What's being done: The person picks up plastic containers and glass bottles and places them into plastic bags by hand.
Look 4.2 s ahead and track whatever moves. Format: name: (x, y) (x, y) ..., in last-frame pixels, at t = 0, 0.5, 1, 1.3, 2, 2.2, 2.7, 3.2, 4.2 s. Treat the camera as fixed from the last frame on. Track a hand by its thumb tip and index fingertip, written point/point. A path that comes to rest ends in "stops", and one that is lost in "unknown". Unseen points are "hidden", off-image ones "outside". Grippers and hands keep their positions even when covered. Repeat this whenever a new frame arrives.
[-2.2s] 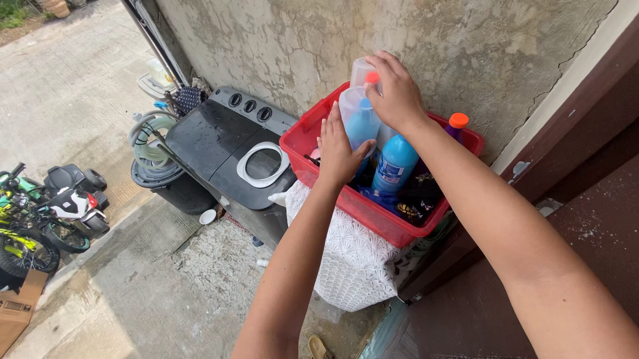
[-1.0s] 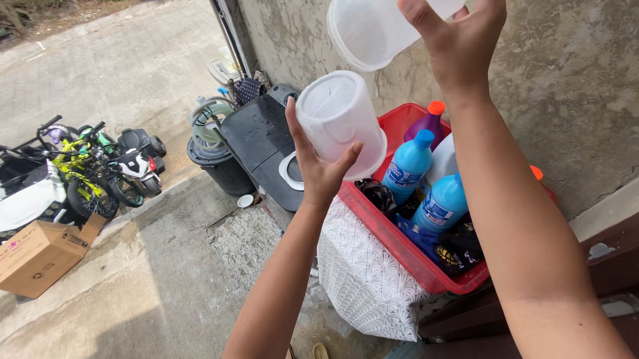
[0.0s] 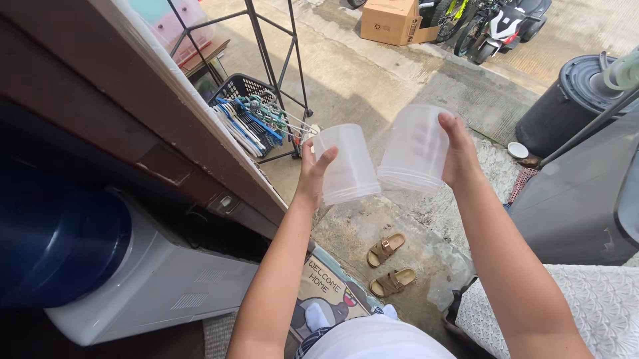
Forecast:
translucent plastic tub: (345, 165) (336, 192) (357, 188) (340, 184) (347, 229) (346, 223) (351, 217) (347, 208) (361, 209)
translucent plastic tub: (415, 149) (401, 182) (413, 177) (397, 201) (380, 275) (371, 288) (356, 290) (358, 310) (368, 306)
left hand: (337, 152)/(324, 139) (306, 166)/(336, 173) (330, 163)/(351, 174) (317, 162)/(342, 162) (338, 207)/(345, 214) (332, 202)/(337, 209) (321, 200)/(348, 207) (314, 193)/(365, 184) (323, 199)/(366, 197)
right hand: (439, 121)/(431, 113) (429, 160)/(406, 153) (461, 175)/(425, 146) (413, 177)/(407, 160) (385, 241)/(371, 249) (375, 246)/(364, 258) (366, 242)/(357, 259) (394, 249)/(379, 276) (400, 269)/(401, 258)

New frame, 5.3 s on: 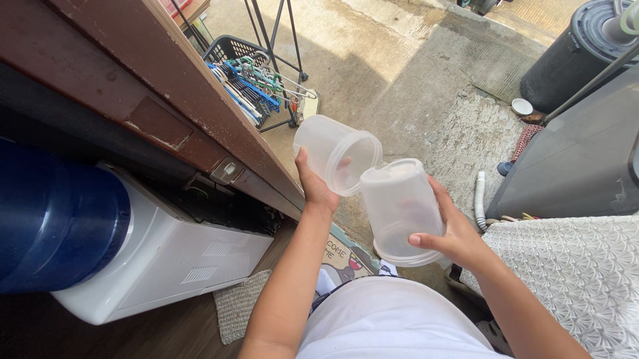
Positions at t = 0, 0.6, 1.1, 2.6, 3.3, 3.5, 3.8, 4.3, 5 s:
translucent plastic tub: (335, 154) (402, 222) (391, 239) (285, 278) outside outside outside outside outside
translucent plastic tub: (401, 212) (403, 259) (390, 268) (302, 284) outside outside outside outside outside
left hand: (306, 148)/(321, 132) (398, 208)/(384, 178) (383, 192)/(385, 203) (263, 290)/(289, 269) outside outside outside outside outside
right hand: (408, 242)/(418, 180) (415, 178)/(409, 178) (407, 176)/(402, 203) (295, 248)/(288, 250) outside outside outside outside (136, 357)/(148, 353)

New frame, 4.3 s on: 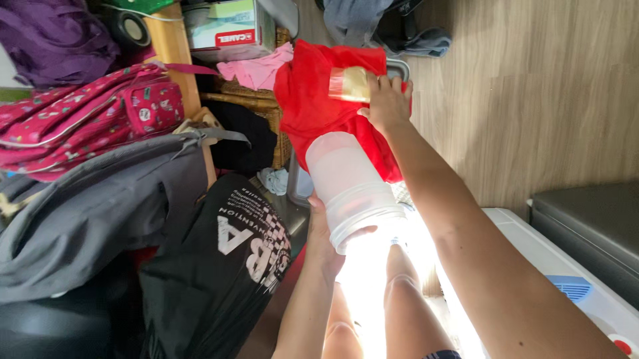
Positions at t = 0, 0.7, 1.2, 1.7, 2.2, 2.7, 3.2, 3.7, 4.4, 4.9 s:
translucent plastic tub: (345, 179) (397, 210) outside outside outside outside outside outside outside outside
translucent plastic tub: (360, 211) (394, 236) outside outside outside outside outside outside outside outside
roll of yellow bags with red edge: (351, 85) (470, 247) outside outside outside outside outside outside outside outside
left hand: (308, 197)/(341, 180) (372, 222)/(377, 203) outside outside outside outside outside outside outside outside
right hand: (360, 111)/(371, 77) (472, 243)/(463, 221) outside outside outside outside outside outside outside outside

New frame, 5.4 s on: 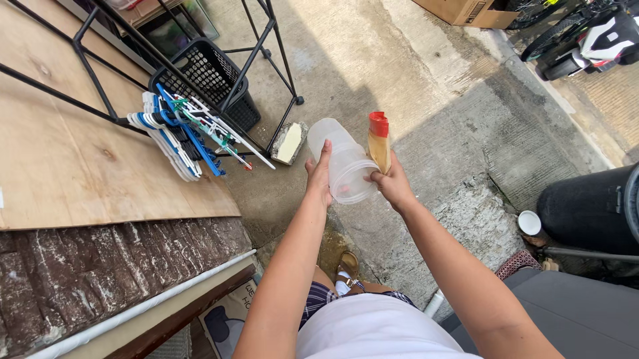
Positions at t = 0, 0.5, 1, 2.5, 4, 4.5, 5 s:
translucent plastic tub: (337, 155) (390, 67) outside outside outside stops
translucent plastic tub: (350, 177) (397, 83) outside outside outside stops
roll of yellow bags with red edge: (378, 142) (430, 48) outside outside outside outside outside
left hand: (327, 141)/(308, 159) (379, 33)/(390, 54) outside outside outside outside outside
right hand: (370, 177)/(374, 152) (415, 73)/(422, 49) outside outside outside outside outside

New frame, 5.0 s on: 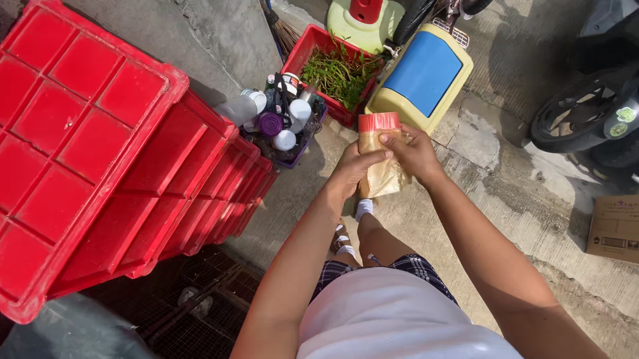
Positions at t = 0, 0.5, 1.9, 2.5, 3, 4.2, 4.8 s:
roll of yellow bags with red edge: (380, 153) (467, 208) outside outside outside (331, 320) outside
yellow plastic bag with red rim: hidden (523, 226) outside outside outside (453, 345) outside
left hand: (384, 151)/(384, 138) (464, 208)/(466, 188) outside outside outside (333, 315)/(312, 299) outside
right hand: (383, 138)/(384, 125) (560, 213)/(547, 206) outside outside outside (415, 308)/(407, 296) outside

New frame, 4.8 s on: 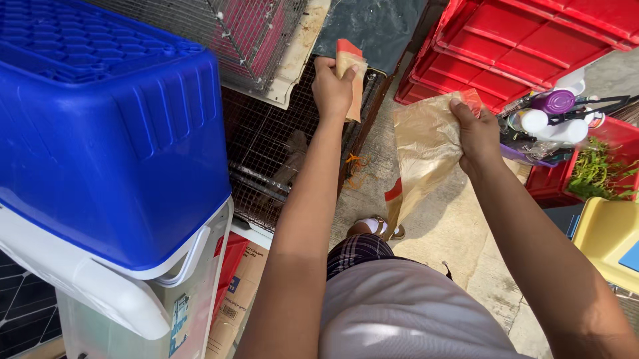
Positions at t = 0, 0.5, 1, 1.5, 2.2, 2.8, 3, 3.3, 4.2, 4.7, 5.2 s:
roll of yellow bags with red edge: (350, 80) (318, 43) (318, 43) (318, 43) (318, 43) (318, 43) (318, 43) (318, 43) (318, 43) (318, 43) hidden
yellow plastic bag with red rim: (427, 150) (586, 174) (586, 347) outside outside outside outside (525, 339) (476, 323) (488, 274) (543, 218)
left hand: (352, 70)/(331, 62) (611, 198)/(610, 178) (627, 270)/(623, 281) (619, 354)/(600, 338) outside outside outside (533, 235)/(530, 241) (432, 271)/(450, 242) (462, 218)/(478, 205) (507, 178)/(529, 169)
right hand: (456, 101)/(454, 99) outside/(618, 190) outside outside outside outside outside outside outside/(579, 354) (512, 310)/(571, 315) (526, 248)/(574, 268)

